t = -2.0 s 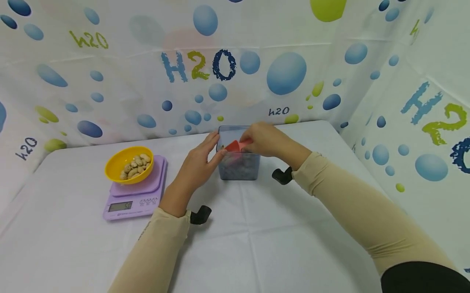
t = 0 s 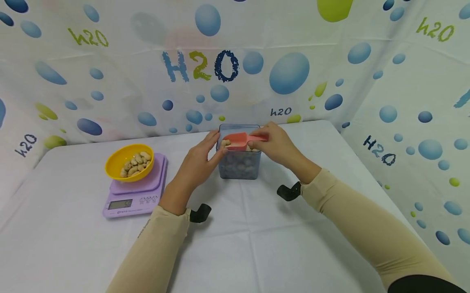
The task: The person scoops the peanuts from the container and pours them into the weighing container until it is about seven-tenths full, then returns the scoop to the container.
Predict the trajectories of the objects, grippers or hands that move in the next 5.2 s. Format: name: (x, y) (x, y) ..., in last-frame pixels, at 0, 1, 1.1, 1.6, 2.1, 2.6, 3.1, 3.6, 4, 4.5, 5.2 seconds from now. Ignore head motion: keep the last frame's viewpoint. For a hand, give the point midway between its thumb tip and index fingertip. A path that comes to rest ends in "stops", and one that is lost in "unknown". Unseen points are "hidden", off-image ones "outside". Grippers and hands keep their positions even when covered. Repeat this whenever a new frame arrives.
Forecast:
pink plastic scoop: (239, 142) (242, 137) (242, 136) (237, 128) (206, 129) (168, 136) (144, 148) (140, 153) (138, 156) (139, 154) (149, 151)
right hand: (242, 140) (248, 135) (249, 134) (244, 127) (214, 127) (176, 134) (151, 146) (145, 154) (142, 153) (141, 152) (151, 144)

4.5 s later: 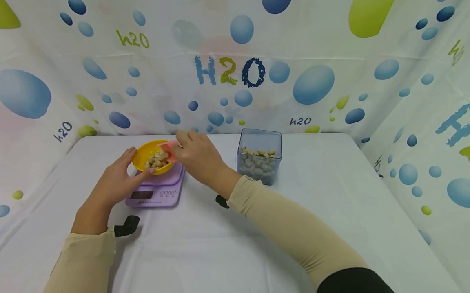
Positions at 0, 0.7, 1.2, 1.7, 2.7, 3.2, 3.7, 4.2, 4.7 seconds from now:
pink plastic scoop: (169, 150) (179, 148) (184, 144) (220, 135) (269, 138) (263, 144) (258, 147) stops
left hand: (141, 158) (141, 157) (143, 154) (162, 144) (230, 141) (240, 142) stops
right hand: (171, 148) (181, 141) (187, 141) (226, 135) (273, 136) (263, 139) (259, 144) (258, 147) (256, 148)

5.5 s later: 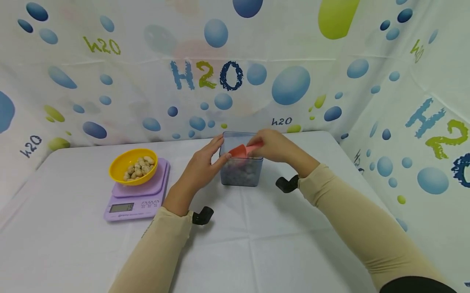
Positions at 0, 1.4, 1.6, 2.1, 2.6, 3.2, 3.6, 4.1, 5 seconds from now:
pink plastic scoop: (240, 151) (249, 143) (249, 140) (242, 133) (210, 135) (171, 141) (154, 149) (149, 155) (138, 159)
left hand: (222, 145) (222, 146) (221, 145) (210, 142) (176, 145) (124, 155) (111, 161) (115, 167) (115, 168)
right hand: (241, 151) (259, 141) (258, 138) (250, 131) (218, 133) (180, 138) (162, 147) (155, 153) (140, 156)

